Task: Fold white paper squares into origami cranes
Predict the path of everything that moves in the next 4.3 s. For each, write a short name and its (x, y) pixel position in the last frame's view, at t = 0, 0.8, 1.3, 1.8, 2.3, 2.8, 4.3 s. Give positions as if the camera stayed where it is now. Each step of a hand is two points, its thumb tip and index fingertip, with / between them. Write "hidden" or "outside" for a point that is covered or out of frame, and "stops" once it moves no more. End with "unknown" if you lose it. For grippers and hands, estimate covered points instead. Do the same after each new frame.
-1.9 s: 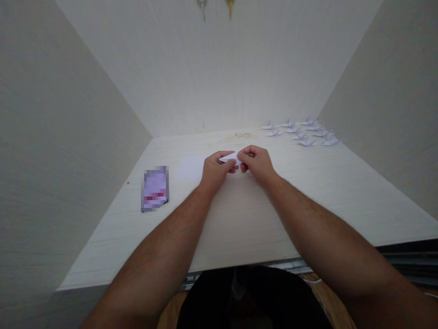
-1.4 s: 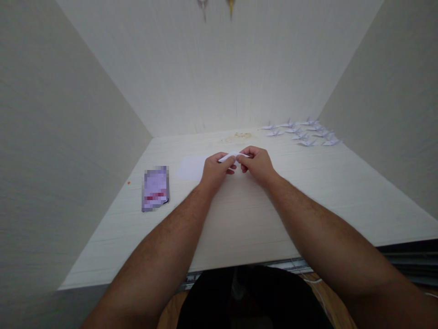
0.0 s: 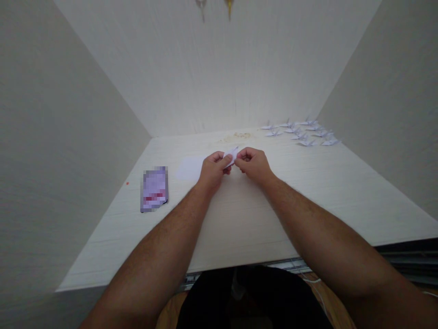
right hand: (235, 160)/(238, 161) (240, 154)/(242, 156) (232, 156)/(238, 158) (235, 154)/(239, 158) (239, 149)/(243, 159) (239, 147)/(241, 157) (242, 144)/(249, 156)

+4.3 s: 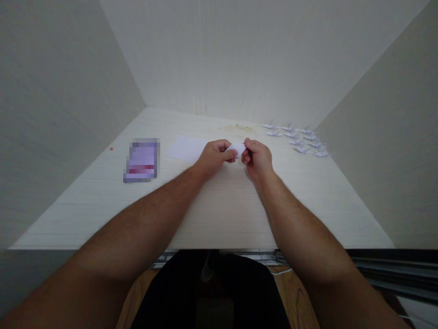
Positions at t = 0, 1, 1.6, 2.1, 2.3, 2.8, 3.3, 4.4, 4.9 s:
left hand: (240, 152)/(233, 154) (239, 155)/(234, 153) (241, 148)/(234, 147) (239, 145)/(232, 150) (239, 145)/(233, 150) (234, 146)/(234, 139) (236, 148)/(231, 151) (234, 142)/(229, 144) (231, 150)/(233, 140)
right hand: (244, 134)/(248, 149) (243, 135)/(248, 148) (244, 134)/(248, 147) (248, 133)/(252, 146) (250, 132)/(252, 145) (241, 141)/(247, 136) (235, 146)/(237, 148) stops

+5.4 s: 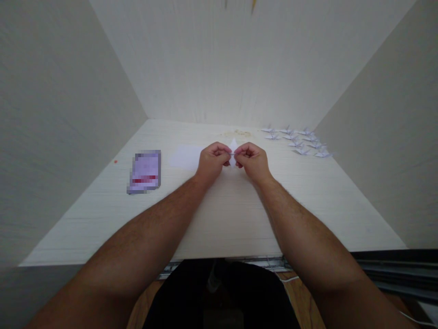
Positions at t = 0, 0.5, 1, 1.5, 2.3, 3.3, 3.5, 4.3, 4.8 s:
left hand: (231, 156)/(230, 153) (230, 156)/(229, 154) (230, 153)/(223, 144) (231, 154)/(225, 147) (233, 152)/(228, 152) (233, 153)/(230, 159) (234, 153)/(230, 157) (229, 152)/(228, 156) (230, 149)/(229, 153)

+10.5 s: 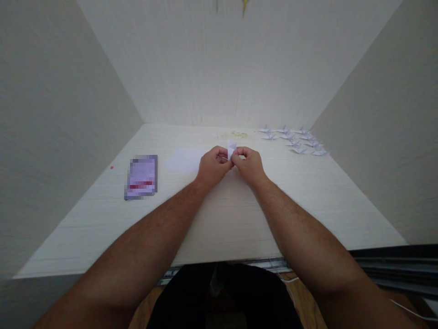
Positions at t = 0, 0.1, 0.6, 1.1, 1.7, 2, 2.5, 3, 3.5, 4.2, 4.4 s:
left hand: (237, 162)/(229, 157) (235, 161)/(229, 157) (233, 158)/(229, 155) (233, 158)/(228, 153) (226, 159)/(226, 154) (225, 160)/(226, 155) (227, 159)/(226, 154) (229, 160)/(228, 155) (229, 154)/(231, 153) (230, 163)/(234, 152) (230, 162)/(233, 151)
right hand: (234, 156)/(233, 158) (233, 156)/(233, 158) (233, 155)/(234, 157) (233, 157)/(234, 157) (236, 155)/(236, 157) (239, 151)/(238, 153) (238, 153)/(237, 154) (240, 150)/(239, 151) (234, 154)/(232, 156) (234, 156)/(233, 157) (234, 156)/(232, 153)

